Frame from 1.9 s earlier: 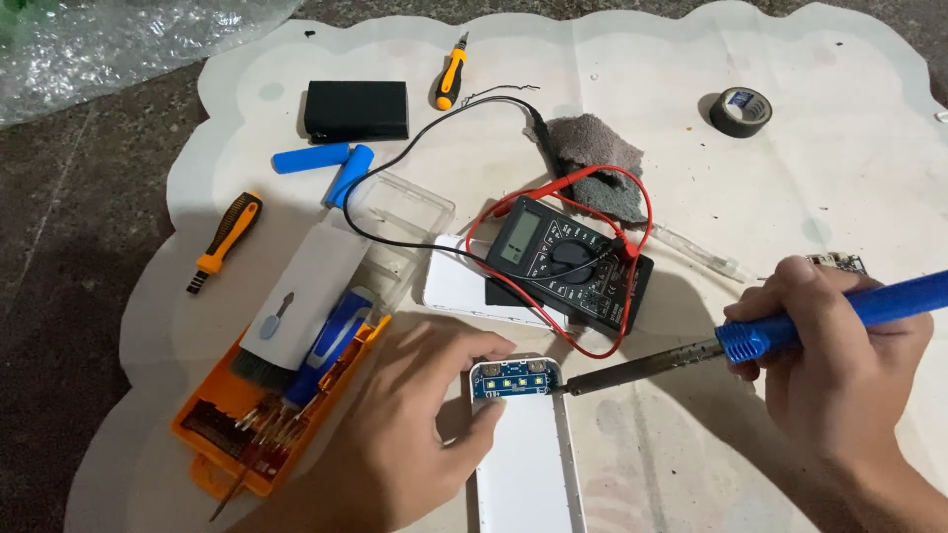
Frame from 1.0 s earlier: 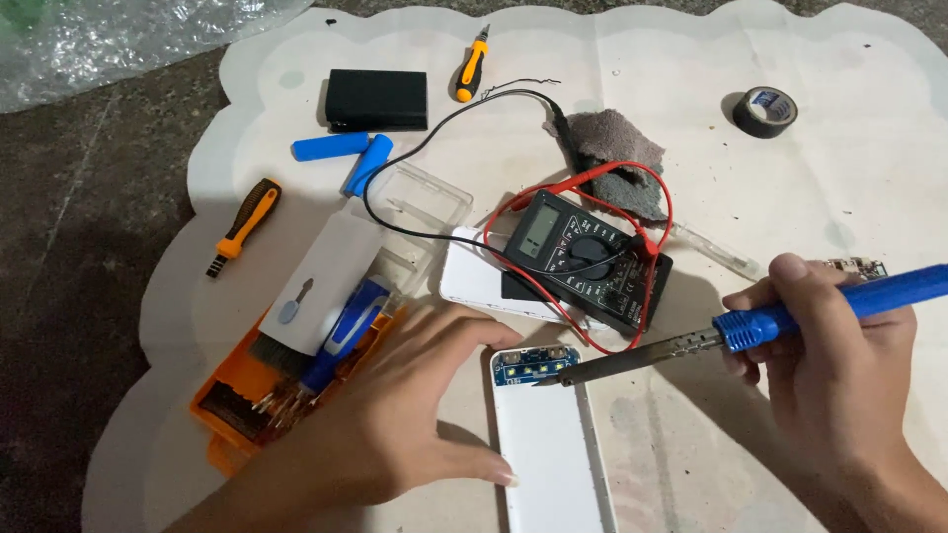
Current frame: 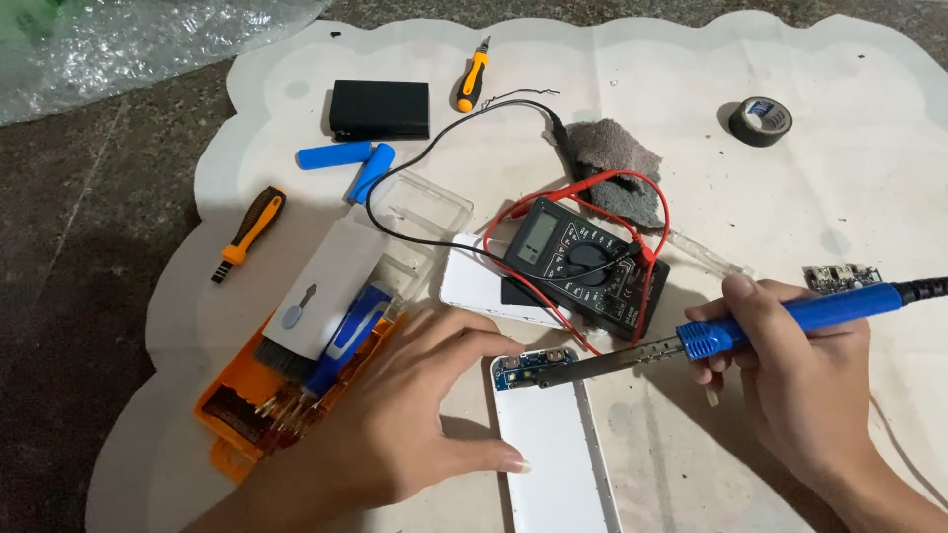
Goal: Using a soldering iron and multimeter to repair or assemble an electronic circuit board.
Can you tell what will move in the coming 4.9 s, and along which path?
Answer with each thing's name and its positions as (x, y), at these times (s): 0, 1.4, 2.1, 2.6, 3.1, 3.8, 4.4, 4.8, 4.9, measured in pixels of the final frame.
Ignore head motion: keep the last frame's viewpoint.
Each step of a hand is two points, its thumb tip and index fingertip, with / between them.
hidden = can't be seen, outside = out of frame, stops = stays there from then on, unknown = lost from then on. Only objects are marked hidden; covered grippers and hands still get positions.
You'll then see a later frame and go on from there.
left hand: (523, 460)/(526, 356) (537, 433)/(526, 347) stops
right hand: (731, 277)/(711, 326) (739, 284)/(718, 331) (735, 284)/(727, 334) (739, 283)/(717, 328) (733, 281)/(709, 328) (723, 272)/(693, 319) stops

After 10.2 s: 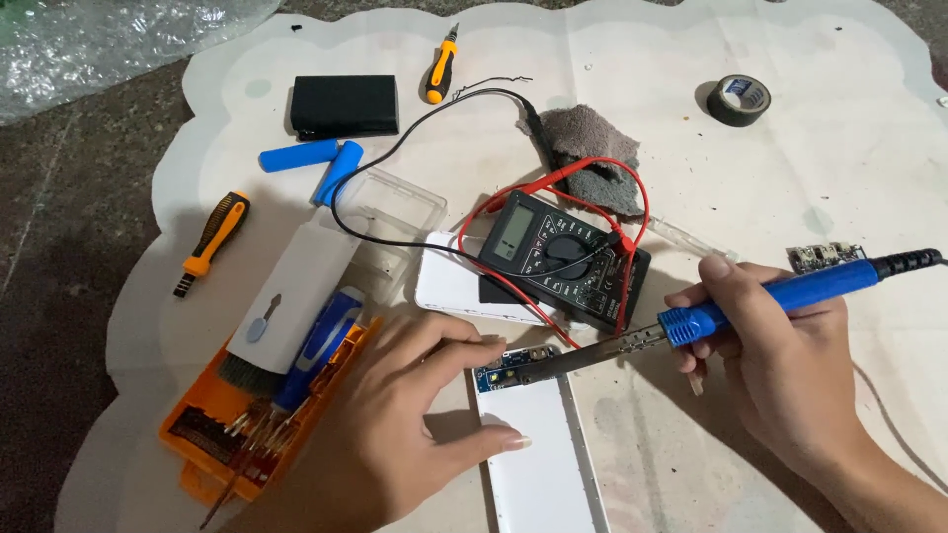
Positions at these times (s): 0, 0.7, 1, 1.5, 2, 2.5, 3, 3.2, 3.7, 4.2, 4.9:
blue soldering iron: (686, 324) (688, 324) (687, 325) (689, 324) (690, 326) (688, 326) (687, 327) (686, 327) (686, 329) (700, 317) (762, 276)
white power bank shell: (538, 446) (538, 445) (537, 446) (537, 447) (537, 446) (537, 446) (537, 447) (537, 447) (538, 447) (537, 446) (489, 454)
blue circuit board: (517, 367) (517, 367) (516, 368) (516, 369) (516, 368) (516, 368) (516, 369) (516, 369) (517, 369) (513, 370) (469, 385)
left hand: (519, 439)/(508, 347) (517, 439)/(508, 349) (519, 439)/(508, 347) (520, 438)/(507, 346) (520, 438)/(509, 347) (519, 440)/(508, 351) (518, 437)/(508, 347) (519, 439)/(510, 346) (520, 438)/(509, 347) (516, 437)/(500, 355) (474, 398)/(471, 355)
right hand: (708, 260)/(684, 307) (708, 260)/(686, 308) (709, 260)/(690, 311) (709, 258)/(687, 305) (711, 259)/(692, 310) (709, 260)/(688, 311) (708, 260)/(689, 312) (707, 261)/(687, 312) (706, 263)/(690, 313) (727, 250)/(699, 300) (790, 215)/(761, 261)

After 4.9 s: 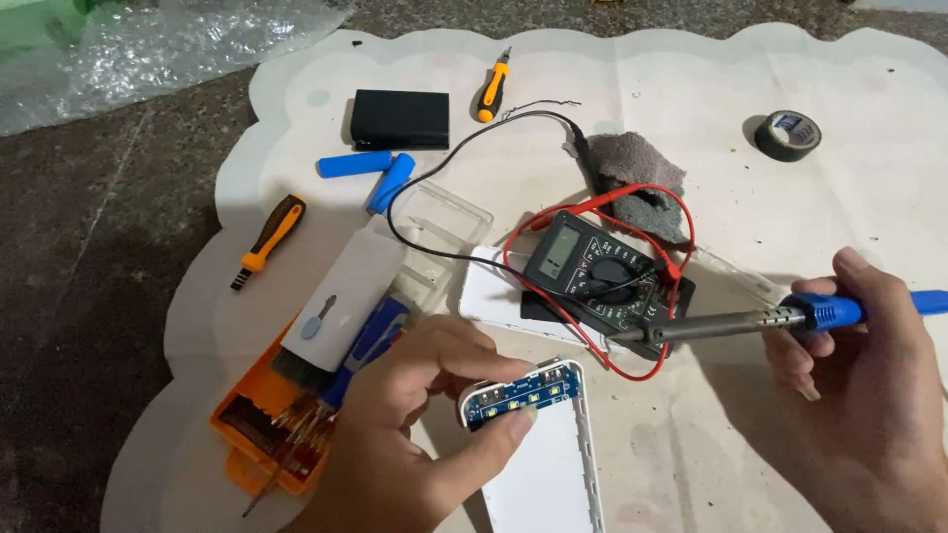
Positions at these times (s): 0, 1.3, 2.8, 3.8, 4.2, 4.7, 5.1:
blue soldering iron: (812, 312) (790, 318) (808, 299) (801, 314) (815, 308) (814, 311) (800, 321)
white power bank shell: (539, 466) (517, 467) (496, 446) (488, 475) (500, 477) (520, 479) (548, 479)
blue circuit board: (521, 397) (496, 393) (483, 368) (513, 374) (514, 396) (522, 415) (527, 415)
left hand: (526, 410)/(524, 367) (511, 401)/(519, 368) (518, 384)/(506, 316) (505, 399)/(528, 362) (500, 415)/(532, 370) (509, 430)/(529, 373) (550, 434)/(538, 380)
right hand: (845, 253)/(812, 297) (806, 261)/(794, 305) (832, 241)/(795, 280) (831, 252)/(792, 296) (859, 246)/(812, 293) (858, 251)/(809, 290) (838, 308)/(818, 279)

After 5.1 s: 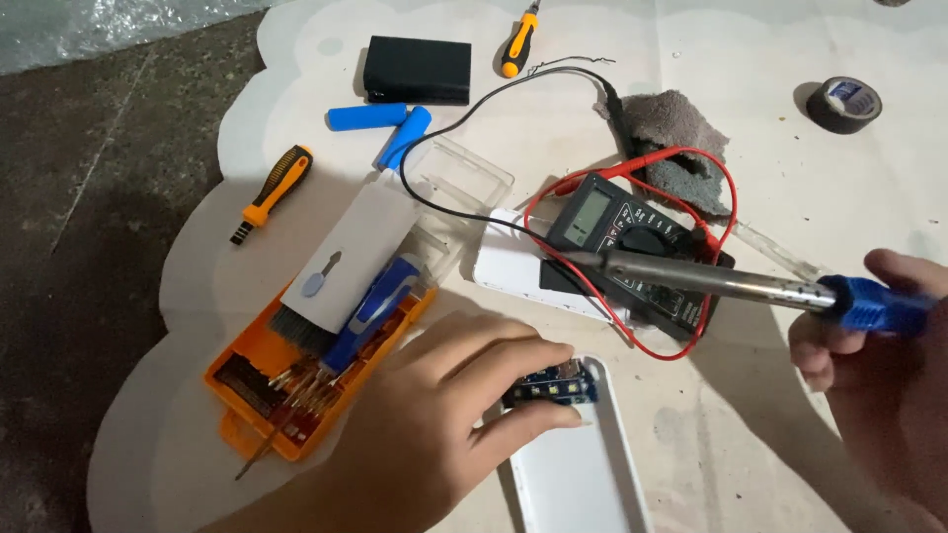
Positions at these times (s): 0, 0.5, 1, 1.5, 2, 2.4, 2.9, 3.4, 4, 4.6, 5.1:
blue soldering iron: (856, 303) (841, 291) (844, 289) (866, 293) (872, 303) (864, 336) (850, 341) (830, 341) (817, 338) (802, 337) (807, 339)
white power bank shell: (573, 457) (566, 451) (567, 450) (545, 432) (524, 416) (524, 420) (527, 423) (536, 430) (541, 430) (537, 423) (542, 418)
blue circuit board: (551, 386) (535, 381) (556, 373) (524, 346) (512, 327) (512, 331) stops
left hand: (576, 409)/(565, 349) (557, 408)/(552, 349) (560, 399)/(552, 381) (536, 367)/(524, 312) (527, 355)/(534, 307) (526, 350)/(541, 308) (533, 355)/(546, 310) (540, 358)/(552, 314) (539, 363)/(544, 297) stops
right hand: (904, 290)/(883, 257) (939, 252)/(845, 266) (942, 240)/(844, 262) (947, 236)/(864, 275) (947, 262)/(854, 275) (938, 334)/(871, 307) (899, 298)/(860, 322) (898, 293)/(831, 318) (877, 292)/(806, 315) (871, 291)/(807, 321) (866, 292)/(828, 327)

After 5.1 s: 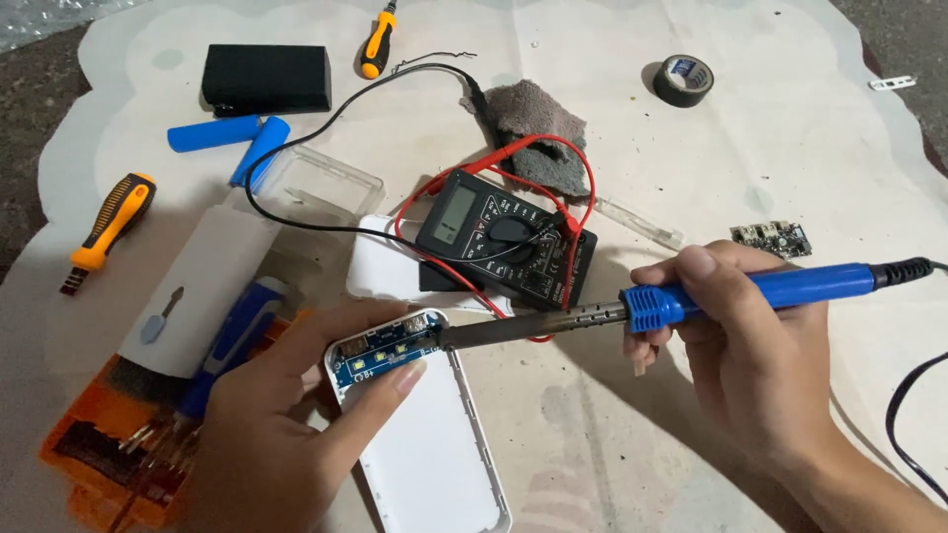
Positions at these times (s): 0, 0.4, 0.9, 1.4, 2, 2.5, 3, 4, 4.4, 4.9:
blue soldering iron: (653, 306) (650, 310) (659, 326) (664, 415) (670, 375) (666, 343) (653, 305) (694, 329) (696, 314) (693, 314)
white power bank shell: (419, 429) (418, 430) (421, 435) (422, 439) (421, 443) (423, 443) (427, 441) (420, 447) stops
right hand: (691, 257)/(668, 292) (687, 261)/(668, 293) (697, 276)/(672, 312) (721, 405)/(666, 387) (732, 344)/(687, 347) (707, 298)/(676, 324) (681, 252)/(646, 296) (752, 278)/(740, 304) (752, 262)/(736, 293) (746, 261)/(731, 294)

